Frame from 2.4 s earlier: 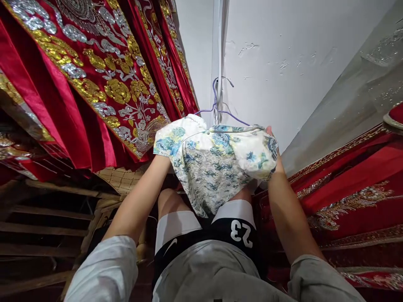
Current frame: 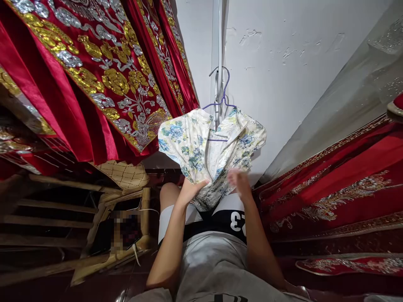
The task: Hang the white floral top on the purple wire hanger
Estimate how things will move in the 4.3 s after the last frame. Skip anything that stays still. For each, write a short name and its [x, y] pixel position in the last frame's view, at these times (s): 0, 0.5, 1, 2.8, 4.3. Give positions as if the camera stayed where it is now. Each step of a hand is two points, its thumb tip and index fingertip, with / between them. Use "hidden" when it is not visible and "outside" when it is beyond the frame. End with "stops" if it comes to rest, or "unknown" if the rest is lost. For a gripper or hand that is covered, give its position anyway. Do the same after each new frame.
white floral top: [212, 154] [205, 151] [212, 151] [222, 186] [211, 163]
left hand: [208, 180]/[202, 168] [207, 184]/[202, 179] [208, 185]/[209, 189] [226, 166]/[227, 170] [168, 132]/[171, 134]
right hand: [234, 170]/[232, 179] [211, 182]/[211, 192] [216, 114]/[218, 124] unknown

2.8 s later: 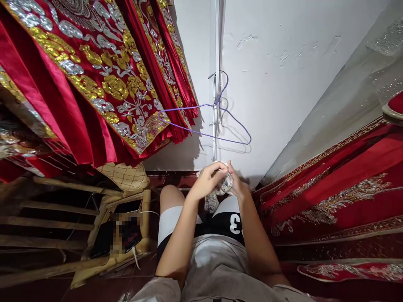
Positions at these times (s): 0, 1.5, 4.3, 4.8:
white floral top: [219, 188] [209, 165] [196, 191] [203, 156]
purple wire hanger: [211, 115] [225, 115] hidden hidden
left hand: [223, 168]/[225, 172] [167, 134]/[170, 137] unknown

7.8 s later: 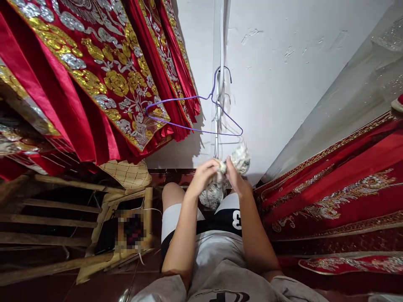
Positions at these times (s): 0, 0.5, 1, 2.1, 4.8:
white floral top: [220, 181] [218, 169] [210, 165] [216, 163] [200, 156]
purple wire hanger: [207, 108] [207, 108] [221, 111] [213, 104] [224, 108]
left hand: [214, 164]/[215, 170] [210, 172]/[203, 178] [189, 149]/[181, 152] [203, 118]/[203, 123] unknown
right hand: [223, 157]/[214, 169] [221, 147]/[217, 140] [232, 137]/[231, 139] [214, 132]/[215, 139] [215, 176]/[218, 184]

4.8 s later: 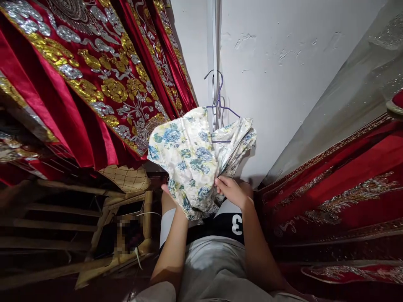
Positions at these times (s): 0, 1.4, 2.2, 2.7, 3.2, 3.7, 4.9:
white floral top: [198, 159] [218, 152] [218, 155] [217, 158] [211, 194] [213, 176] [220, 161]
right hand: [214, 179]/[217, 188] [220, 118]/[218, 126] [220, 169]/[221, 177] [227, 169]/[227, 176] [214, 157]/[204, 168] [232, 140]/[226, 137] [259, 137]/[270, 117]

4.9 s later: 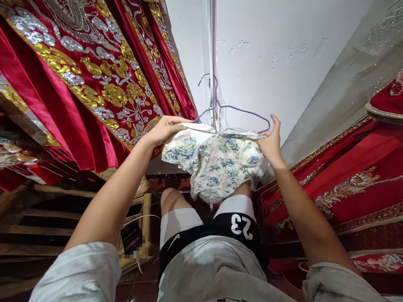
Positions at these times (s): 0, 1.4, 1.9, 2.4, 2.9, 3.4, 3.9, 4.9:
white floral top: [217, 162] [193, 202] [202, 154] [200, 161] [210, 155] [214, 152] [208, 158] [219, 189]
purple wire hanger: [219, 115] hidden hidden [209, 114] stops
right hand: [254, 138]/[264, 118] [225, 198]/[202, 163] [232, 174]/[222, 175] [212, 179]/[212, 188] [211, 178]/[213, 186] [213, 127]/[210, 133] [214, 146]/[219, 154] [226, 161]/[213, 173]

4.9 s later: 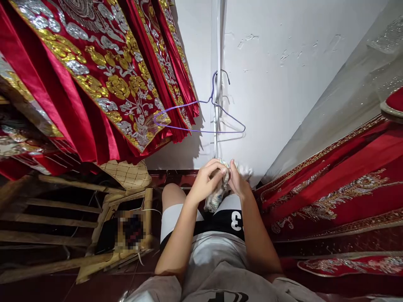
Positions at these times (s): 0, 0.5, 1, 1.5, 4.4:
white floral top: [222, 186] [216, 171] [207, 164] [208, 165] [215, 146]
purple wire hanger: [208, 111] [208, 111] [223, 115] [222, 115] [237, 91]
left hand: [224, 169]/[225, 172] [200, 184]/[193, 185] [189, 149]/[181, 151] [179, 151]/[174, 151] [173, 139]/[184, 139]
right hand: [230, 159]/[215, 170] [221, 141]/[217, 130] [234, 139]/[236, 143] [232, 145]/[234, 149] [286, 120]/[283, 131]

